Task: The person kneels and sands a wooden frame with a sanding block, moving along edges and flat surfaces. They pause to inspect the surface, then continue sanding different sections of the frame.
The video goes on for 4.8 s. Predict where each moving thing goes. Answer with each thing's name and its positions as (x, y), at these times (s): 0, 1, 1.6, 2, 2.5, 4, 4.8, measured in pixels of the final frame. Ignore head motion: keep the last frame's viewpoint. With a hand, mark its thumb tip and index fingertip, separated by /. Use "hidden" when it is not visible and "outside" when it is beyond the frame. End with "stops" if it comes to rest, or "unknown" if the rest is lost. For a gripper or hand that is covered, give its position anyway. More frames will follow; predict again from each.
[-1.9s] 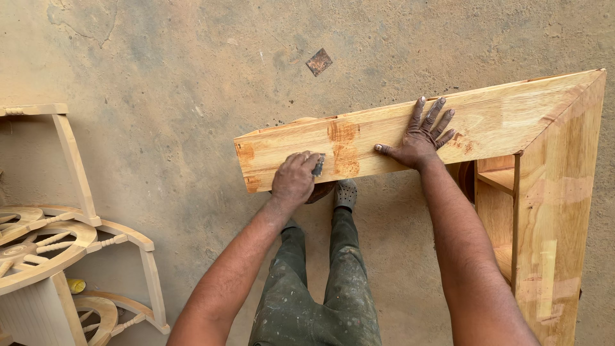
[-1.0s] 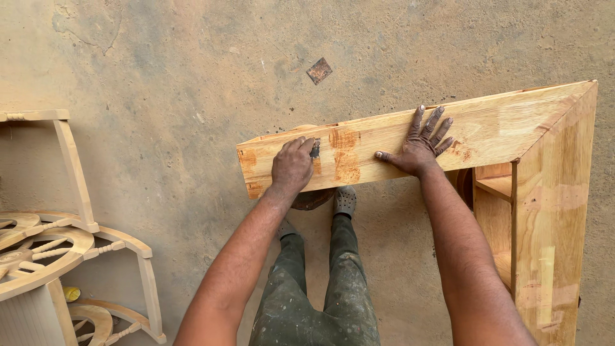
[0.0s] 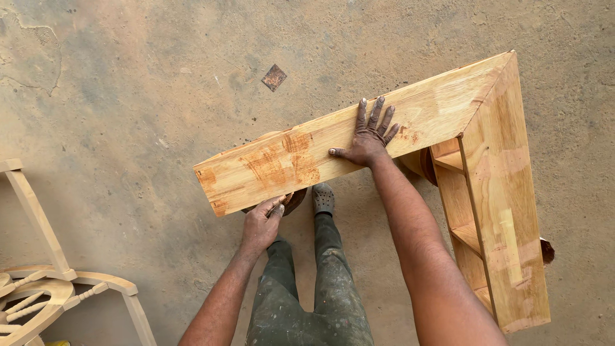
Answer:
small flat metal putty scraper: (280, 204) (316, 224) (336, 193) (395, 150) (388, 149) (378, 136) (345, 144)
left hand: (282, 208)/(282, 197) (323, 227)/(320, 216) (340, 195)/(340, 182) (387, 157)/(401, 146) (383, 152)/(389, 144) (371, 134)/(380, 123) (342, 140)/(345, 136)
right hand: (330, 155)/(364, 101) (402, 108)/(437, 89) (546, 129)/(575, 128) (485, 170)/(510, 168) (481, 169)/(504, 169) (477, 168)/(500, 169) (475, 168)/(499, 169)

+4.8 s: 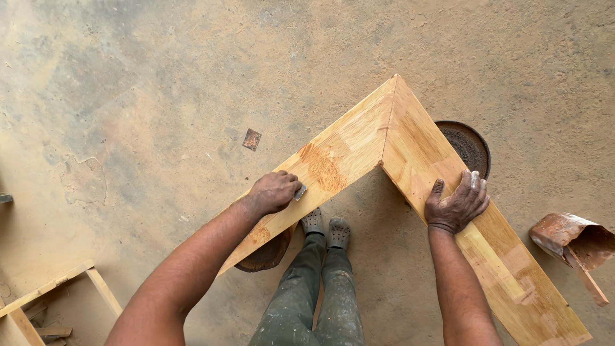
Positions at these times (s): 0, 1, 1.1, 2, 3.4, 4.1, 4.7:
small flat metal putty scraper: (300, 191) (386, 153) (375, 165) (393, 106) (360, 179) (409, 140) (299, 233)
left hand: (294, 189)/(299, 183) (376, 154)/(387, 142) (368, 166)/(377, 154) (383, 105)/(382, 104) (349, 175)/(350, 170) (396, 145)/(396, 138) (292, 237)/(293, 231)

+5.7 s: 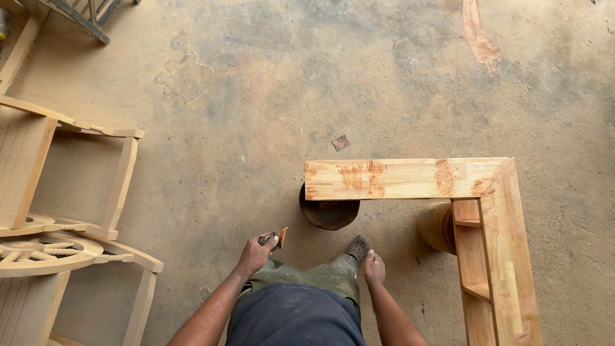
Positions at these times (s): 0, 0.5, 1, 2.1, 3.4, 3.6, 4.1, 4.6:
small flat metal putty scraper: (275, 238) (256, 215) (255, 185) (284, 164) (309, 167) (314, 167) (315, 171) (321, 174)
left hand: (278, 235)/(277, 236) (258, 210)/(260, 217) (260, 183)/(259, 187) (284, 165)/(285, 168) (303, 175)/(309, 171) (308, 176)/(314, 175) (310, 182)/(316, 178) (311, 183)/(320, 181)
right hand: (370, 241)/(374, 247) (325, 242)/(323, 252) (323, 195)/(329, 203) (338, 206)/(344, 200) (356, 199)/(379, 209) (367, 186)/(391, 197) (364, 187)/(384, 196) (363, 187)/(383, 196)

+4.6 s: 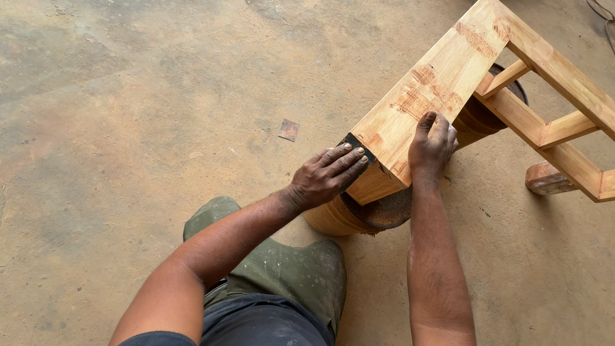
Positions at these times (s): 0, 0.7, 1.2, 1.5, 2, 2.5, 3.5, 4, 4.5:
small flat metal putty scraper: (357, 149) (343, 155) (377, 167) (335, 130) (376, 185) (398, 205) (340, 174) (345, 164) hidden
left hand: (351, 175)/(366, 159) (342, 177)/(352, 160) (365, 194)/(381, 180) (333, 150)/(342, 134) (377, 191)/(377, 168) (393, 208)/(396, 185) (341, 175)/(340, 161) (346, 166)/(351, 152) (380, 180)/(374, 174)

